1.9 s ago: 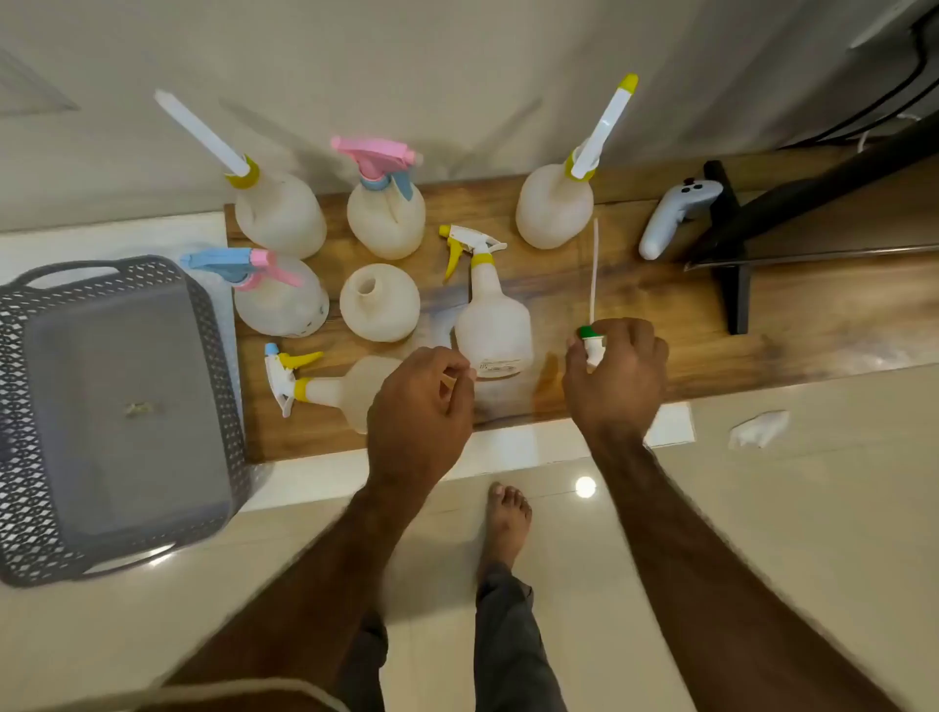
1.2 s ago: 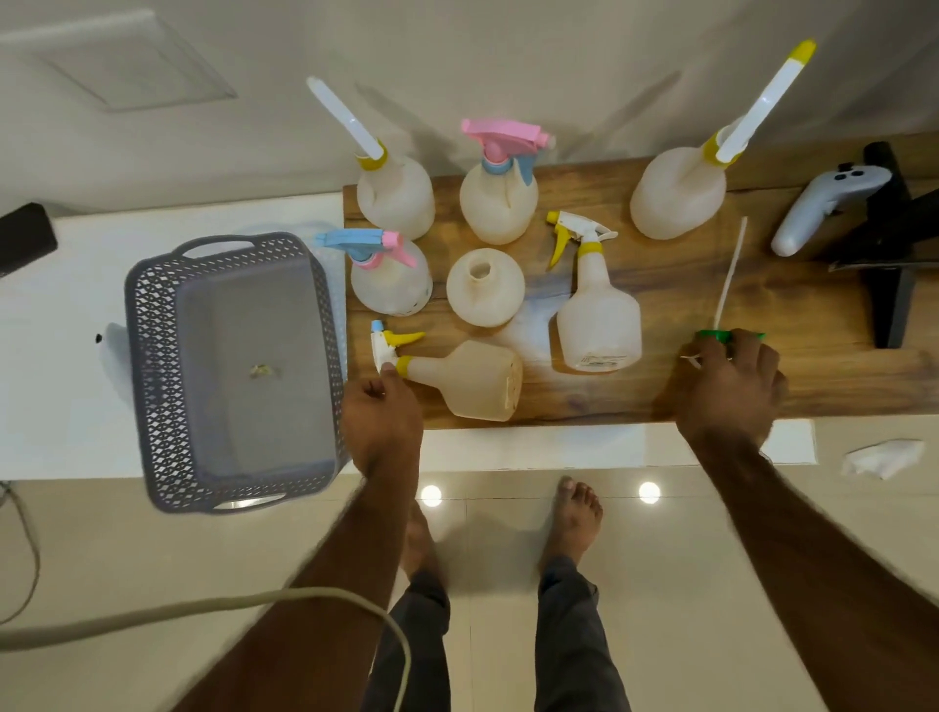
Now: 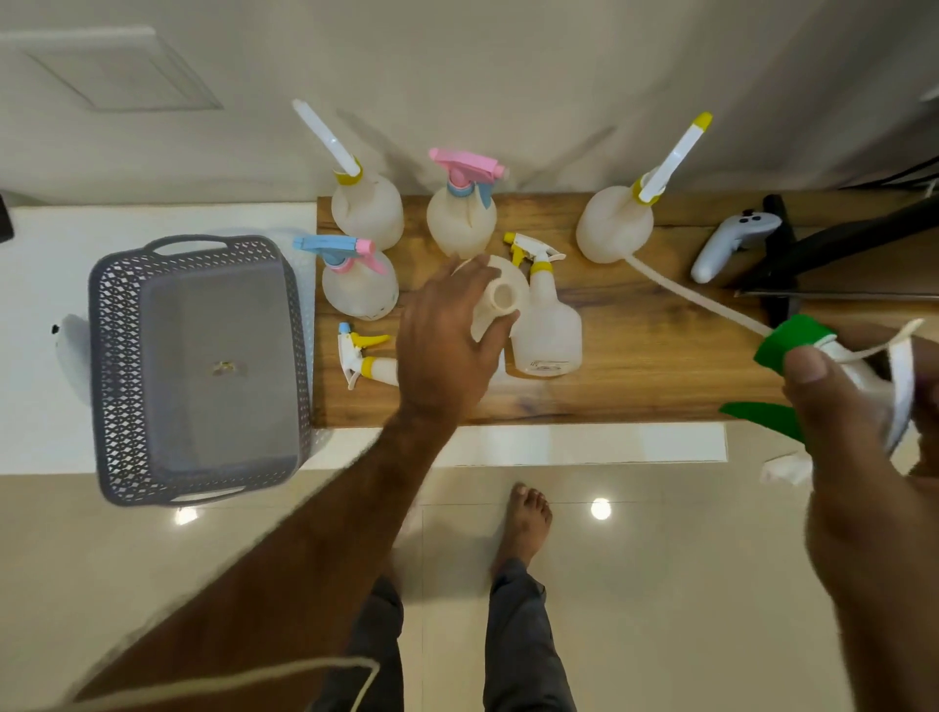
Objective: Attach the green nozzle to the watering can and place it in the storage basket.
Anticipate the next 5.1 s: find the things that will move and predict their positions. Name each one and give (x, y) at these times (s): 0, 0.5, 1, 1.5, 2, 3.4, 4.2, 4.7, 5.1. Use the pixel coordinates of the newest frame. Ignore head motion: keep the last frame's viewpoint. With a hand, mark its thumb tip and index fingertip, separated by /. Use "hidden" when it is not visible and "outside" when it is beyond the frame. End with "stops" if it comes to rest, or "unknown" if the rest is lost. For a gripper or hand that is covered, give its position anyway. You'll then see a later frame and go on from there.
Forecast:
green and white spray nozzle: (690, 379) outside (624, 363) (606, 358) (659, 319) (681, 256) (695, 307) (617, 168) (575, 173)
translucent round bottle body: (494, 295) (516, 293) (529, 315) (535, 337) (564, 307) (539, 294) (546, 293) (537, 289) (520, 281)
left hand: (512, 315)/(488, 273) (524, 333)/(512, 273) (550, 355)/(541, 296) (561, 363)/(548, 307) (590, 322)/(560, 276) (612, 302)/(562, 252) (604, 296)/(563, 243) (595, 283)/(547, 231) (557, 279)/(515, 232)

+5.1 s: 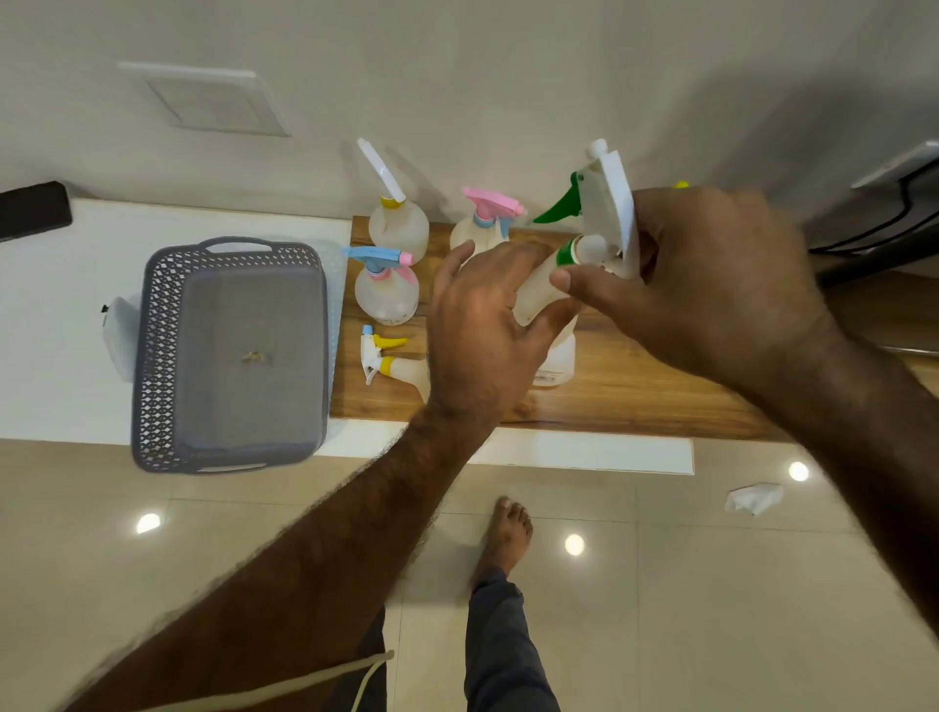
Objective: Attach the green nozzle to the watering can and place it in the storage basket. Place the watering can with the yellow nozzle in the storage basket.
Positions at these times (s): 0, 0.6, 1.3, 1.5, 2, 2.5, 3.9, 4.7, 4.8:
green and white spray nozzle: (599, 217) (201, 218) (150, 266) (149, 263) (135, 260) (141, 265) stops
translucent round bottle body: (534, 295) (281, 295) (209, 289) (212, 291) (204, 290) stops
spray bottle with yellow nozzle: (558, 361) (558, 361) (558, 361) (558, 361) (558, 361) (558, 361) (564, 351) (327, 272) (253, 270)
left hand: (569, 291)/(539, 255) (271, 275)/(238, 266) (190, 345)/(167, 319) (191, 338)/(162, 311) (189, 321)/(154, 286) (321, 331)/(323, 326) (544, 325)/(548, 331) (270, 234)/(272, 213) (201, 244)/(195, 220)
right hand: (553, 252)/(609, 247) (217, 282)/(231, 240) (183, 270)/(159, 262) (184, 269)/(157, 262) (184, 264)/(132, 220) (407, 226)/(410, 207) (558, 357)/(582, 349) (289, 299)/(317, 238) (212, 302)/(256, 231)

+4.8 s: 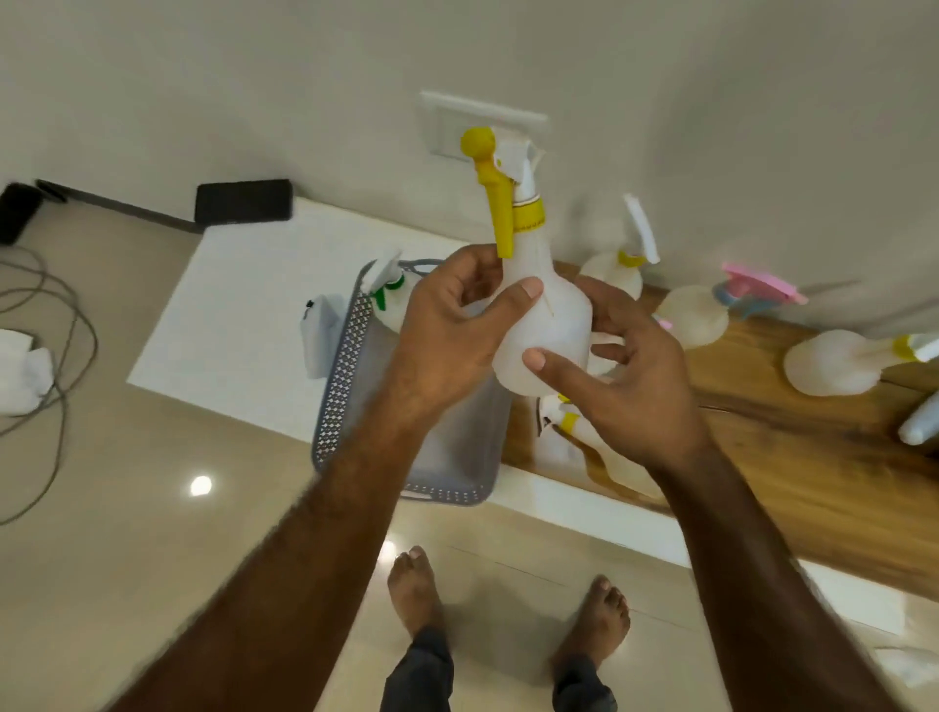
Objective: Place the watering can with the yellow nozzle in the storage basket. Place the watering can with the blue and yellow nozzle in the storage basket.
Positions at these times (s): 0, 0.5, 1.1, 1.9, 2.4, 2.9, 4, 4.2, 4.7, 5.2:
spray bottle with yellow nozzle: (540, 316) (458, 334) (466, 310) stops
spray bottle with blue and yellow nozzle: (616, 460) (616, 460) (616, 460) (609, 445) (644, 471) (629, 485) (368, 383) (369, 371) (374, 356) (374, 354)
left hand: (528, 286)/(524, 261) (458, 345)/(452, 317) (452, 328)/(455, 293) (602, 453)/(611, 469) (646, 456)/(648, 466) (621, 448)/(614, 454) (379, 393)/(377, 357) (376, 374)/(373, 335) (368, 367)/(353, 339) (474, 430)/(467, 424)
right hand: (532, 349)/(570, 281) (466, 355)/(467, 322) (467, 326)/(475, 294) (607, 469)/(619, 426) (646, 500)/(652, 444) (609, 518)/(638, 454) (372, 421)/(382, 362) (370, 397)/(386, 342) (367, 386)/(394, 341) (489, 405)/(496, 395)

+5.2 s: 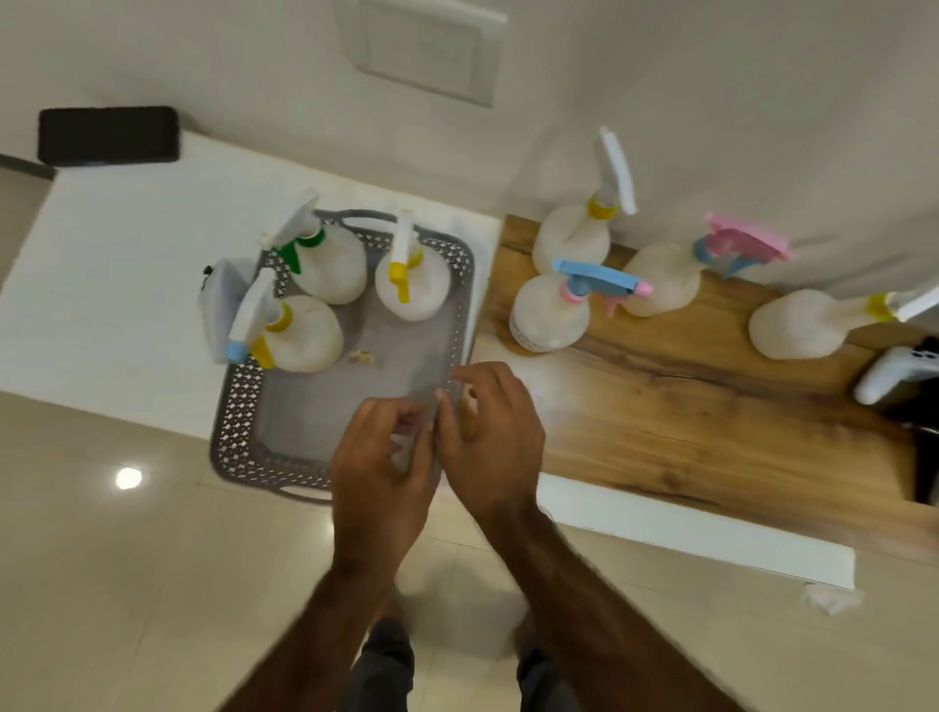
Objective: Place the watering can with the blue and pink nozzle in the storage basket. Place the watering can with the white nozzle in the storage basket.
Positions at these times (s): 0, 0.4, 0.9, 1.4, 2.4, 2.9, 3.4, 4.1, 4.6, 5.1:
spray bottle with blue and pink nozzle: (552, 310) (552, 310) (553, 308) (545, 321) (393, 357) (404, 345) stops
left hand: (429, 423)/(421, 416) (581, 364)/(546, 314) (578, 341)/(545, 290) (568, 341)/(537, 285) (368, 429)/(348, 402) unknown
right hand: (447, 392)/(455, 379) (586, 367)/(619, 330) (558, 351)/(572, 286) (536, 355)/(581, 306) (349, 399)/(407, 355) (375, 378)/(429, 340) (381, 393)/(437, 336) (569, 349)/(597, 317) (570, 272)/(606, 235) (596, 249)/(620, 231)

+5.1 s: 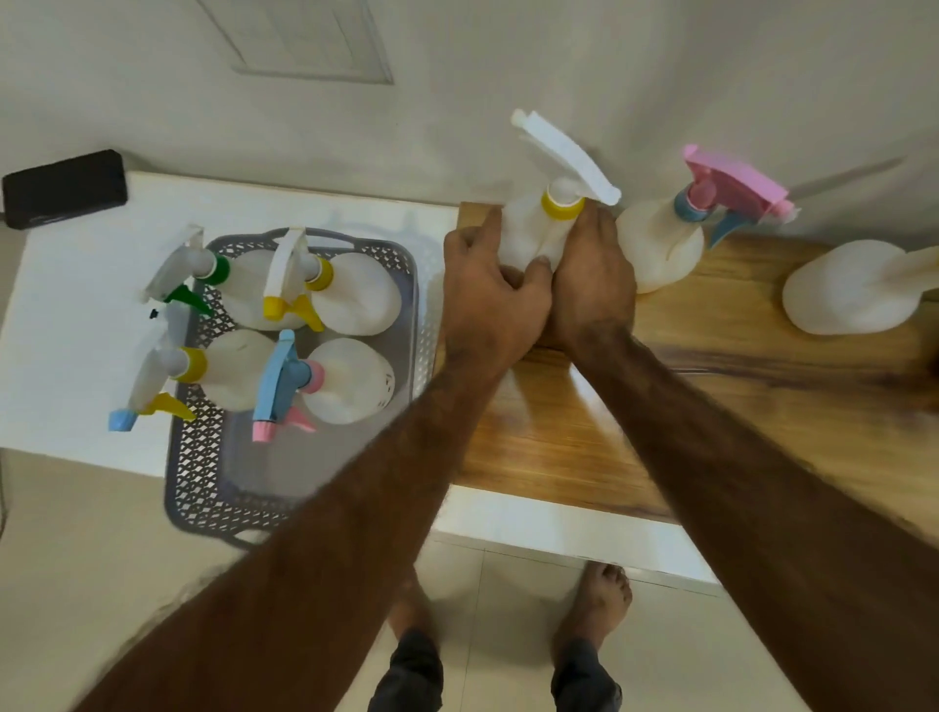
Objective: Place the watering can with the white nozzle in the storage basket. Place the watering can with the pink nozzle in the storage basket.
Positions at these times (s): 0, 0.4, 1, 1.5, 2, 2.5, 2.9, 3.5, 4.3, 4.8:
spray bottle with white nozzle: (537, 233) (520, 316) (278, 516) (248, 467) (240, 460) (227, 465) stops
spray bottle with pink nozzle: (660, 241) (660, 241) (660, 241) (660, 241) (660, 241) (660, 241) (660, 241) (660, 241) (631, 281) (458, 410)
left hand: (543, 260)/(504, 208) (531, 367)/(471, 281) (267, 574)/(194, 480) (237, 506)/(185, 451) (236, 501)/(187, 477) (222, 523)/(167, 516) (370, 541)/(360, 568) (678, 323)/(625, 256) (663, 322)/(636, 261) (471, 470)/(411, 383)
right hand: (525, 241)/(574, 207) (476, 392)/(524, 289) (259, 593)/(255, 481) (250, 509)/(238, 440) (256, 499)/(225, 425) (251, 513)/(234, 440) (394, 502)/(396, 479) (688, 339)/(731, 280) (638, 342)/(667, 272) (419, 486)/(465, 372)

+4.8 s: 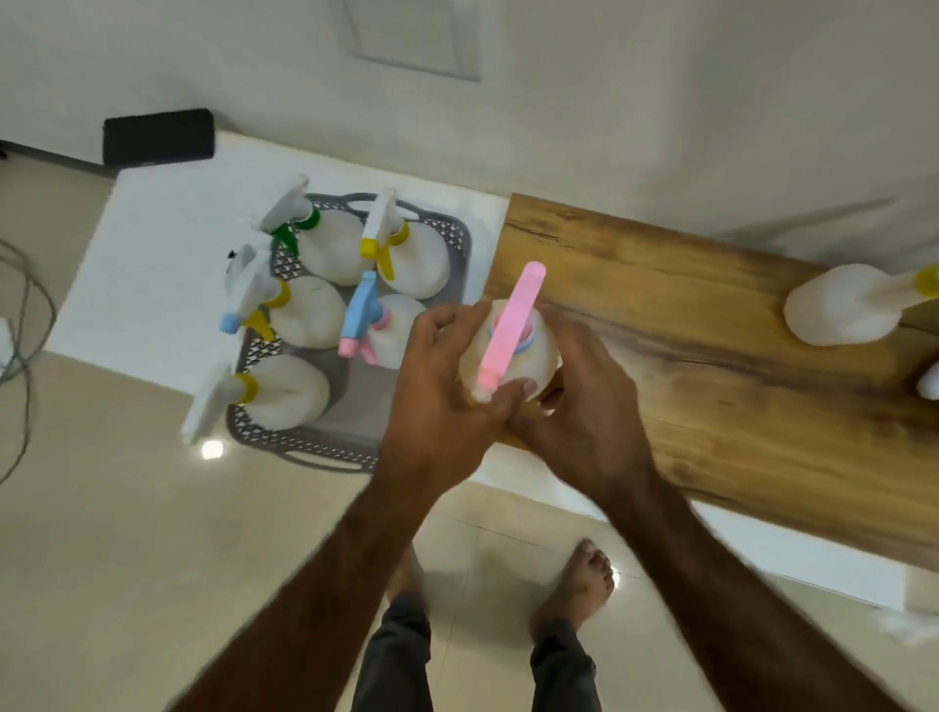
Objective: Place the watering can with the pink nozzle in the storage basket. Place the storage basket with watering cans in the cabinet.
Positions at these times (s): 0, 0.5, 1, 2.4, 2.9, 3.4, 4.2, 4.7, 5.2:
spray bottle with pink nozzle: (509, 351) (398, 419) (375, 418) (472, 433) stops
gray perforated storage basket: (351, 333) (351, 333) (351, 333) (351, 333) (351, 330) (353, 331) (360, 352) (467, 415) (605, 533)
left hand: (523, 391)/(482, 316) (393, 454)/(364, 386) (367, 440)/(356, 394) (223, 435)/(208, 414) (275, 447)/(272, 454) (311, 450)/(314, 454) (281, 479)/(300, 484) (366, 553)/(386, 561) (477, 668)/(494, 692)
right hand: (478, 400)/(522, 317) (367, 462)/(406, 412) (341, 449)/(392, 403) (447, 309)/(465, 287) (443, 231)/(442, 217) (443, 219)/(444, 219) (491, 239)/(486, 243) (633, 287)/(616, 292) (828, 440)/(810, 451)

